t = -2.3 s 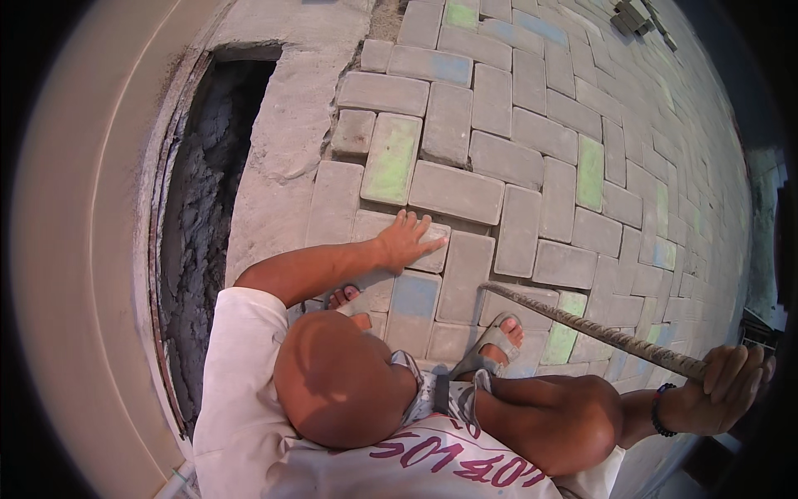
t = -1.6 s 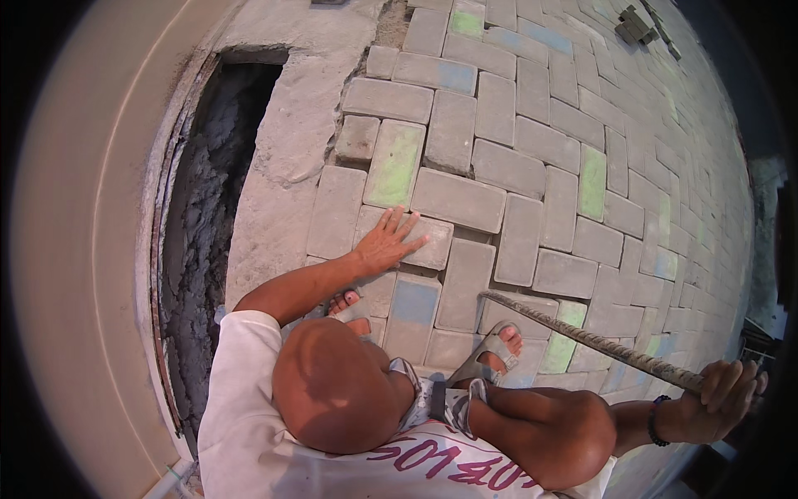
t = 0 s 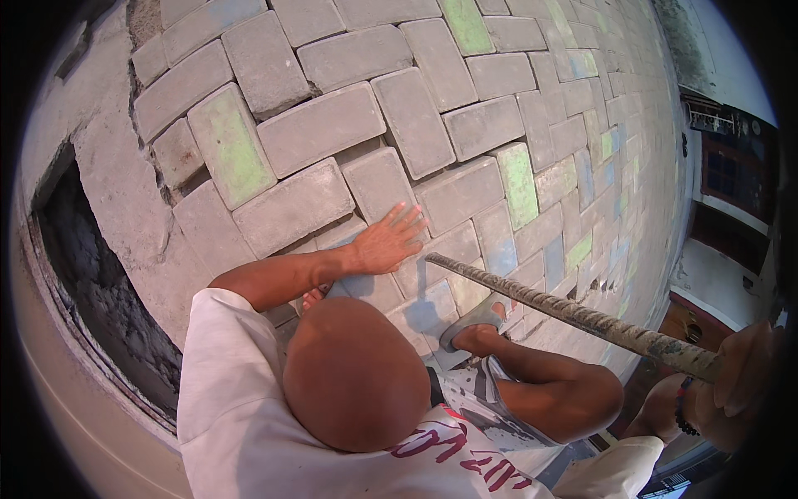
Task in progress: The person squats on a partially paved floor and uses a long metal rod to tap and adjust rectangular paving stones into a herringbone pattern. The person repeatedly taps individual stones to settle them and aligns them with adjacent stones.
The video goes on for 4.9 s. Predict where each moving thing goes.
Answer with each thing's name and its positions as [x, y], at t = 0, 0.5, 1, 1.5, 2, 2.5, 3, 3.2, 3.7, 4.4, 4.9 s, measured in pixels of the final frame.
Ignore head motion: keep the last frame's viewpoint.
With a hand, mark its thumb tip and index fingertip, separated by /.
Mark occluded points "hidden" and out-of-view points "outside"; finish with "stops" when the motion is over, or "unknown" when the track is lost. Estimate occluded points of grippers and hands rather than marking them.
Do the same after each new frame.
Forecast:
long ribbed metal rod: hidden [560, 316] [532, 327] [535, 322] [529, 325] [527, 332] [525, 336] [531, 337] [537, 340] [542, 329] [541, 331]
left hand: [402, 262]/[419, 243] [378, 260]/[416, 237] [376, 258]/[415, 238] [394, 261]/[425, 229] [397, 255]/[420, 235] [358, 209]/[404, 206] [373, 209]/[412, 217] [378, 206]/[413, 216] [383, 208]/[408, 214] [382, 209]/[413, 217] [375, 206]/[408, 217]

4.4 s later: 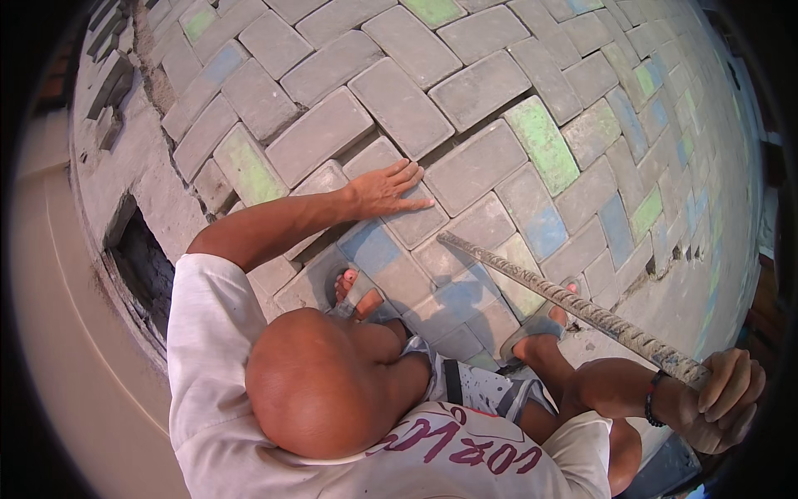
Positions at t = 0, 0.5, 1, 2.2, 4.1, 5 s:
long ribbed metal rod: [580, 308] [577, 310] [586, 331] [597, 271] [553, 204] [621, 333]
grey rectangular paving stone: [403, 215] [403, 215] [403, 215] [403, 215] [387, 181] [392, 177]
left hand: [398, 198]/[432, 200] [390, 196]/[426, 202] [384, 196]/[418, 199] [396, 194]/[427, 196] [413, 253]/[425, 213] [388, 230]/[400, 191]

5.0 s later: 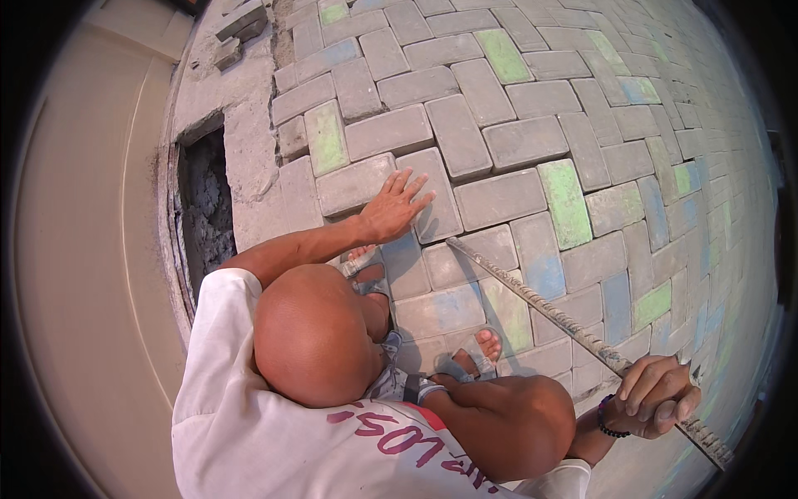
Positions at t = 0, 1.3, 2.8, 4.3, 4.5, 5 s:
long ribbed metal rod: [574, 329] [532, 284] [478, 254] [645, 216] [613, 346] [656, 275]
left hand: [409, 222]/[431, 193] [433, 242]/[433, 214] [430, 238]/[424, 211] [457, 231]/[450, 197] [472, 229]/[471, 194] [477, 222]/[479, 187]
right hand: [662, 410]/[668, 411] [659, 287]/[682, 260] [565, 265]/[575, 267] [729, 180]/[732, 159] [658, 407]/[663, 407] [721, 282]/[734, 267]

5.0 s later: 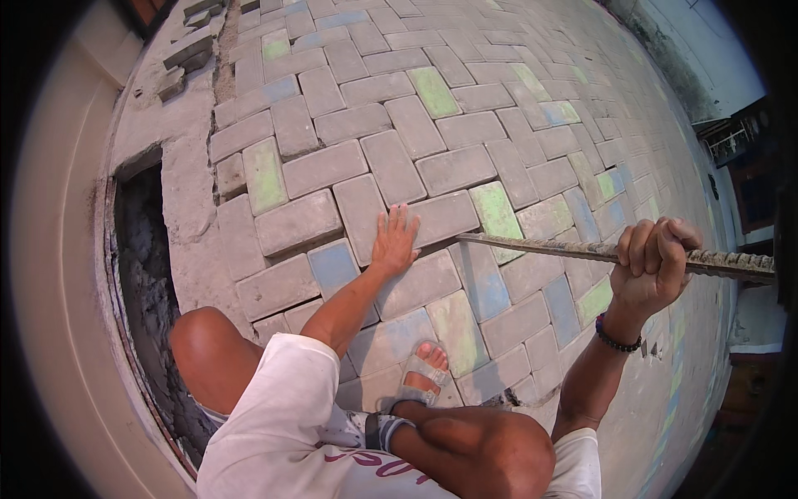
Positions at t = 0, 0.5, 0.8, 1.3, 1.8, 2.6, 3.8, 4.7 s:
long ribbed metal rod: [605, 252] [570, 306] [583, 253] [579, 280] [622, 259] [630, 255] [615, 323] [623, 273]
right hand: [663, 242]/[671, 224] [635, 349]/[648, 348] [647, 261]/[664, 239] [644, 305]/[661, 292] [729, 256]/[737, 237] [719, 249]/[724, 233] [687, 365]/[694, 365] [697, 279]/[705, 271]

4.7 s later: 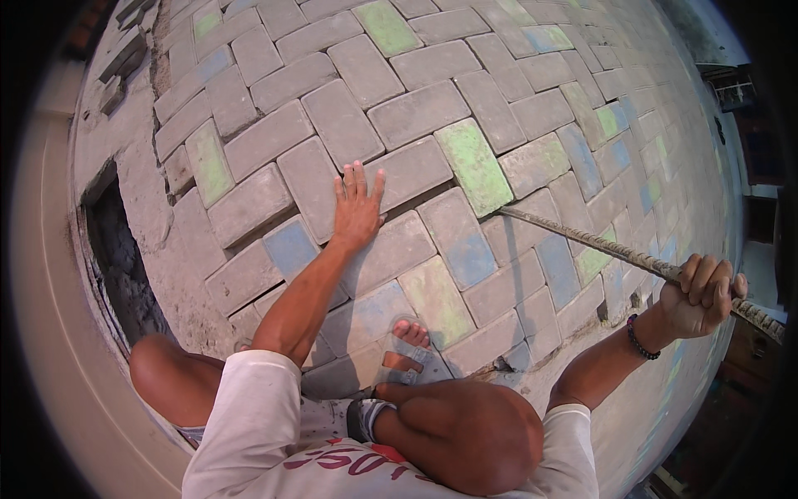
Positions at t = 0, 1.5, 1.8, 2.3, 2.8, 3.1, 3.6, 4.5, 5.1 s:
long ribbed metal rod: [630, 256] [444, 345] [445, 308] [405, 242] [440, 391] [419, 380] [427, 397] [432, 408] [408, 398]
half-blue paving stone: [297, 261] [297, 261] [297, 261] [297, 261] [317, 259] [301, 263] [315, 253] stops
right hand: [722, 285]/[734, 279] [681, 355]/[687, 352] [679, 220]/[683, 215] [523, 38]/[522, 28] [582, 486]/[583, 488] [597, 465]/[604, 455] outside [527, 480]/[530, 481] [520, 477]/[517, 480]

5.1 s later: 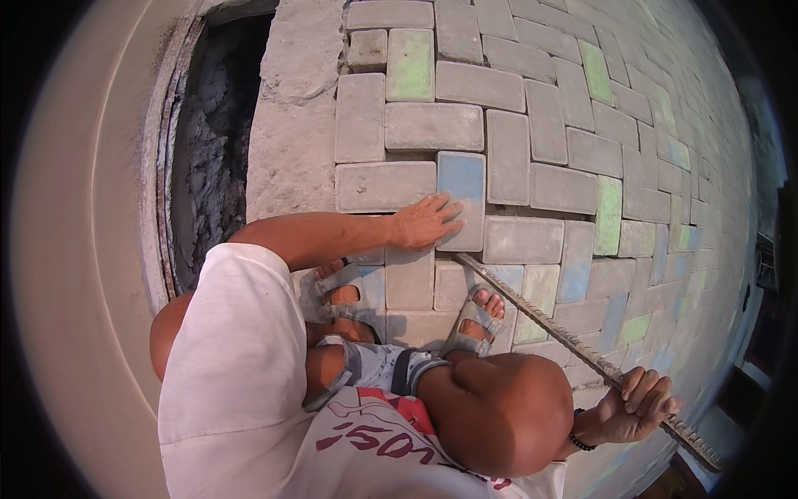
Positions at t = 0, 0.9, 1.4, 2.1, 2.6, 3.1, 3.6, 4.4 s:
long ribbed metal rod: [586, 354] [572, 218] [481, 180] [489, 265] [514, 202] [497, 337] [470, 264] [439, 333]
left hand: [431, 237]/[458, 221] [347, 226]/[348, 193] [351, 224]/[346, 195] [347, 218]/[345, 195] [351, 213]/[348, 189] [347, 214]/[342, 190] [349, 210]/[344, 187] [351, 205]/[346, 179]
right hand: [665, 406]/[660, 412] [745, 183]/[749, 188] unknown

